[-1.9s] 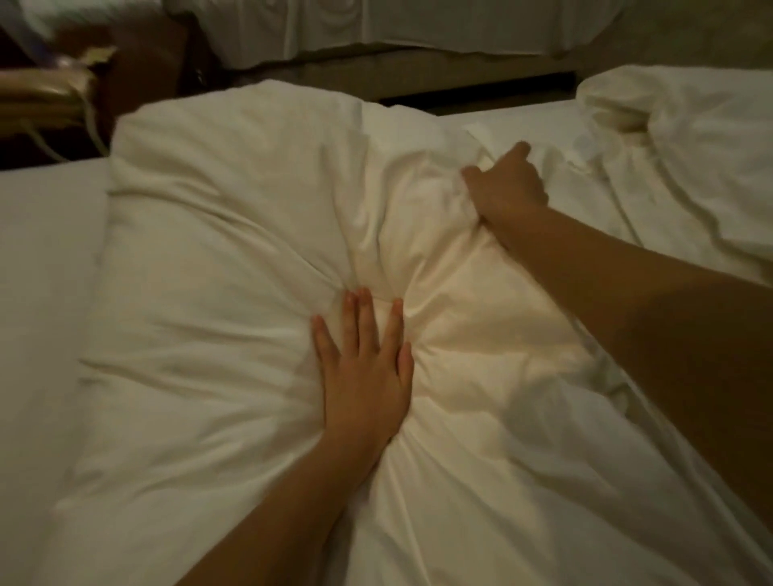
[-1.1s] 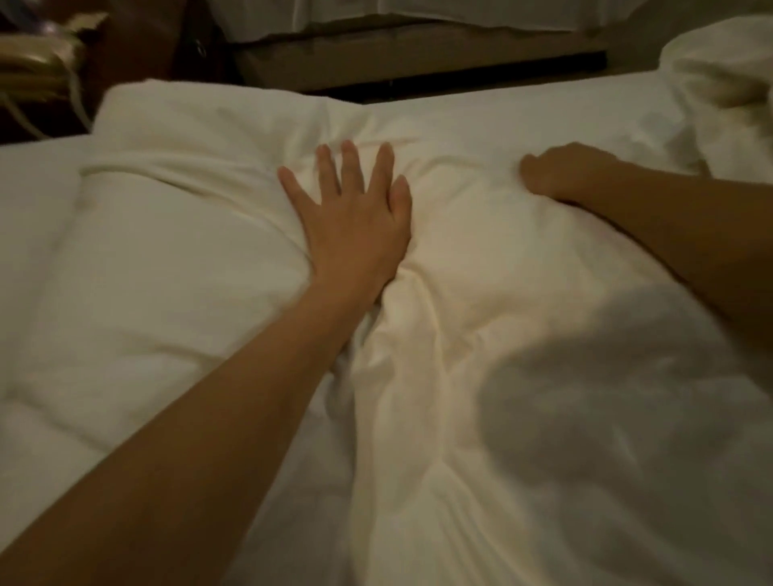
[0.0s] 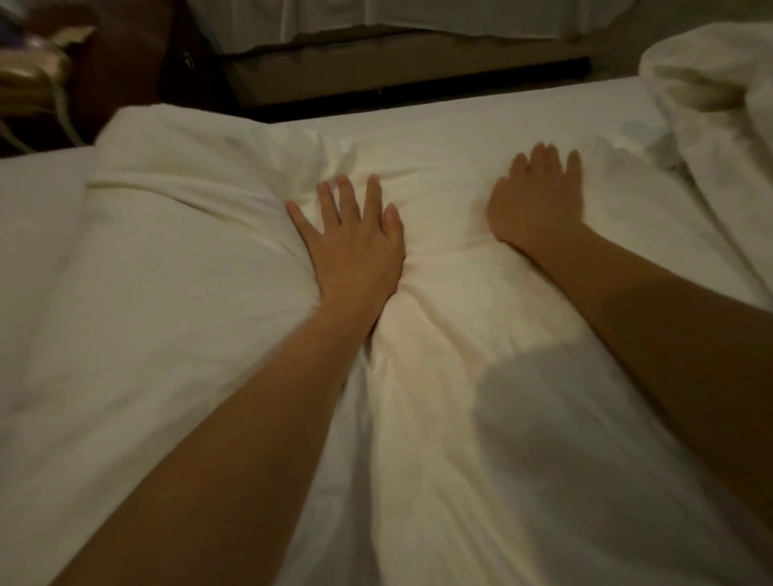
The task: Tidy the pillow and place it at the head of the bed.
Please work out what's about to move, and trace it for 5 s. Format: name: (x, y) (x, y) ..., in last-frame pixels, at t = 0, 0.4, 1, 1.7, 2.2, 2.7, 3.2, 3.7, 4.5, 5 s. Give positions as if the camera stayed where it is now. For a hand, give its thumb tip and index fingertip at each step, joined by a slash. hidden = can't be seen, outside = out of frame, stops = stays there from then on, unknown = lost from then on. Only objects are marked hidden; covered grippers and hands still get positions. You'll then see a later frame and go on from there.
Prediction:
left hand: (387, 211)/(367, 175) (360, 203)/(354, 167) (244, 194)/(230, 168) (379, 236)/(361, 202) (369, 260)/(354, 223) (500, 427)/(452, 367) outside outside/(478, 540) outside/(312, 546) (170, 543)/(143, 444)
right hand: (506, 170)/(529, 137) (444, 213)/(455, 176) (453, 218)/(468, 180) (445, 172)/(449, 136) (466, 308)/(470, 253) (599, 442)/(598, 391) outside outside (585, 568)/(602, 489) (519, 570)/(524, 457)

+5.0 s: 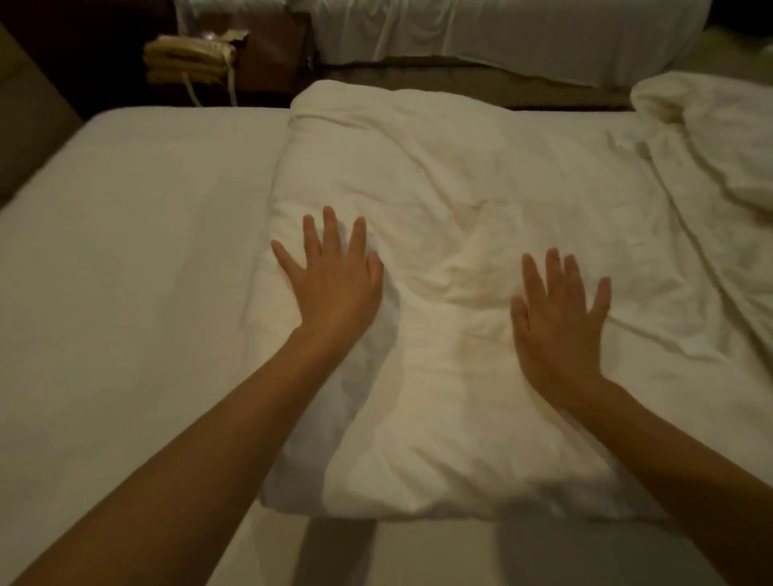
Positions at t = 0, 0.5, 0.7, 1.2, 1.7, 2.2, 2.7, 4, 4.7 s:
left hand: (367, 250)/(355, 213) (378, 220)/(348, 180) (364, 217)/(352, 193) (364, 223)/(352, 194) (364, 226)/(354, 198) (362, 231)/(354, 204) (392, 294)/(381, 266) outside outside
right hand: (522, 298)/(531, 264) (339, 177)/(334, 157) (343, 166)/(335, 147) (284, 163)/(287, 172) (316, 148)/(315, 138) (394, 154)/(401, 134) (412, 302)/(423, 277) outside outside

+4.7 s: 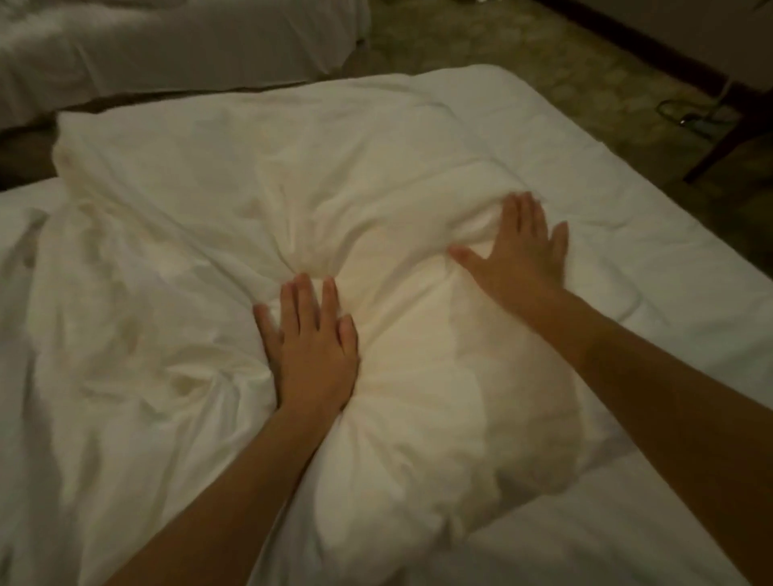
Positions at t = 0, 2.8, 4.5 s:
white folded duvet: (266, 326) outside (53, 391)
left hand: (341, 321)/(322, 289) outside outside

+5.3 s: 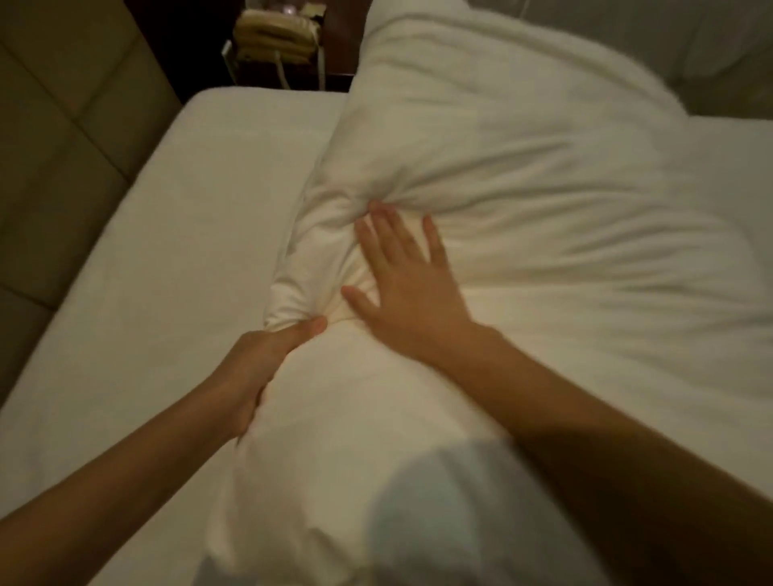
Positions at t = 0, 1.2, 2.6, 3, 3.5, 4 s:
white folded duvet: (495, 302) (393, 307) (393, 307) (393, 307) (369, 285) (309, 320)
left hand: (329, 323)/(322, 345) (328, 145)/(314, 104) (249, 231)/(223, 223) (239, 245)/(230, 250) (181, 222)/(201, 264) (100, 324)/(92, 320)
right hand: (348, 285)/(365, 223) (395, 138)/(399, 107) (256, 192)/(264, 188) (241, 216)/(258, 220) (189, 215)/(199, 203) (185, 258)/(181, 224)

